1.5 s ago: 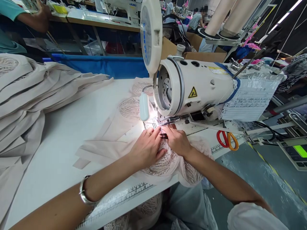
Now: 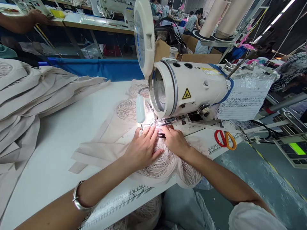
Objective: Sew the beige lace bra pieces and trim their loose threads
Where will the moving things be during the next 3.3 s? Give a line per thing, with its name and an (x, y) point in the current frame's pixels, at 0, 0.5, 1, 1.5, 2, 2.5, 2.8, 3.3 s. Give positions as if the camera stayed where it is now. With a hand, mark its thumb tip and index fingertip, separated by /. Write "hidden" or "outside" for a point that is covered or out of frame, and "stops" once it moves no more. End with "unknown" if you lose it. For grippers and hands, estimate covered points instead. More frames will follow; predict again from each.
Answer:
beige lace bra: (162, 161) (162, 159) (160, 153) (162, 156) (164, 150) (164, 145) (163, 143) (163, 140)
black thread snips: (162, 135) (164, 138) (159, 132) (174, 152) (170, 138) (169, 137) (169, 135) (169, 134)
left hand: (162, 148)/(157, 131) (152, 150)/(162, 145) (154, 141)/(157, 141) (157, 147)/(158, 144) (159, 143)/(160, 140) (157, 142)/(159, 137) (159, 145)/(156, 137) (159, 149)/(159, 134)
right hand: (165, 134)/(160, 130) (168, 136)/(159, 134) (164, 129)/(160, 132) (168, 146)/(175, 151) (173, 138)/(164, 130) (172, 136)/(159, 131) (170, 134)/(158, 131) (173, 129)/(161, 130)

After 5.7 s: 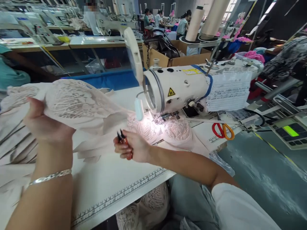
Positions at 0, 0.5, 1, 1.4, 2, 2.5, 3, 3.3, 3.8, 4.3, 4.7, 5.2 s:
beige lace bra: (77, 107) (76, 109) (103, 146) (134, 188) outside outside outside outside outside outside (186, 229) outside
black thread snips: (122, 139) (122, 118) (142, 137) (163, 180) (195, 211) (189, 181) (195, 184) (195, 185) (193, 220) (208, 213) (199, 212) (214, 196)
left hand: (26, 87)/(70, 83) (24, 90)/(56, 87) unknown
right hand: (120, 132)/(118, 143) (122, 112)/(122, 116) (127, 137)/(128, 156) (158, 188)/(157, 190) outside/(191, 226) (186, 190)/(193, 188) (191, 192)/(195, 194) (191, 196)/(195, 196) outside (191, 226)/(196, 226) (191, 202)/(190, 211) (200, 200)/(202, 202)

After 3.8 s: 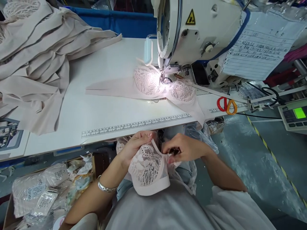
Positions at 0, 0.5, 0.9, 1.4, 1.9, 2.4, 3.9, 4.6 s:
beige lace bra: (151, 168) (171, 155) (165, 147) (158, 146) (155, 144) (162, 153) (168, 150) (166, 150)
black thread snips: (175, 151) (188, 149) (181, 150) (197, 142) (193, 134) (194, 139) (186, 140) (183, 140)
left hand: (155, 134)/(144, 144) (173, 154)/(174, 147) (161, 145)/(163, 147) (141, 139)/(143, 139) (139, 137)/(141, 138) (159, 155)/(160, 142) (173, 142)/(172, 146) (170, 142)/(172, 142)
right hand: (170, 162)/(168, 158) (172, 151)/(176, 155) (177, 144)/(173, 149) (184, 142)/(186, 145) (180, 133)/(181, 134) (180, 145)/(183, 147) (172, 139)/(176, 137) (173, 139)/(171, 138)

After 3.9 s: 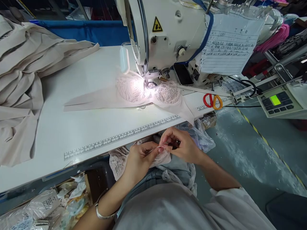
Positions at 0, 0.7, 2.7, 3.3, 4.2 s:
beige lace bra: (159, 157) (158, 156) (136, 156) (143, 151) (138, 144)
black thread snips: (175, 144) (172, 144) (157, 144) (161, 123) (166, 93)
left hand: (163, 148)/(163, 152) (160, 148)/(163, 148) (120, 159)/(119, 167) (133, 143)/(142, 142) (137, 100)/(146, 99)
right hand: (161, 146)/(165, 143) (162, 145)/(161, 144) (160, 144)/(159, 145) (154, 137)/(140, 135) (167, 91)/(161, 88)

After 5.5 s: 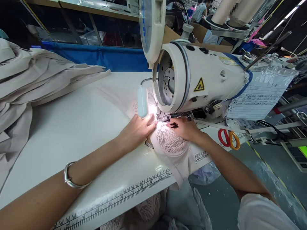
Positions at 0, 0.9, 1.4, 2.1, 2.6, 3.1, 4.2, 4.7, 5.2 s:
beige lace bra: (160, 131) (163, 134) (161, 134) (160, 136) (157, 136) (151, 131) (150, 127) (149, 124) (147, 123)
black thread snips: (174, 125) (174, 131) (172, 131) (172, 133) (176, 136) (174, 136) stops
left hand: (146, 125)/(155, 124) (160, 140)/(162, 129) (152, 134)/(160, 126) (160, 138)/(164, 135) (161, 137)/(164, 136) (155, 128)/(156, 130) (152, 133)/(158, 132) (153, 131)/(157, 132) (156, 133)/(158, 131)
right hand: (170, 126)/(169, 125) (179, 130)/(163, 124) (177, 131)/(161, 124) (175, 132)/(162, 127) (174, 128)/(167, 134) (172, 128)/(162, 131) (172, 128)/(162, 131) (170, 129)/(163, 132) (171, 129)/(164, 133)

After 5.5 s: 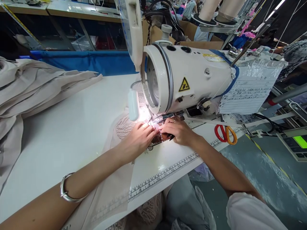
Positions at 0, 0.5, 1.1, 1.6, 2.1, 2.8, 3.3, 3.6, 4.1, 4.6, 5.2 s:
beige lace bra: (139, 123) (134, 121) (126, 116) (125, 114) (124, 111) (145, 221) outside outside outside outside outside
black thread snips: (170, 137) (171, 134) (170, 128) hidden hidden (168, 190) outside (183, 226) (198, 215) (196, 207) (201, 207)
left hand: (149, 136)/(158, 133) (144, 130)/(155, 128) (143, 121)/(149, 122) unknown
right hand: (166, 129)/(161, 134) (172, 127)/(162, 133) (171, 127)/(166, 125) unknown

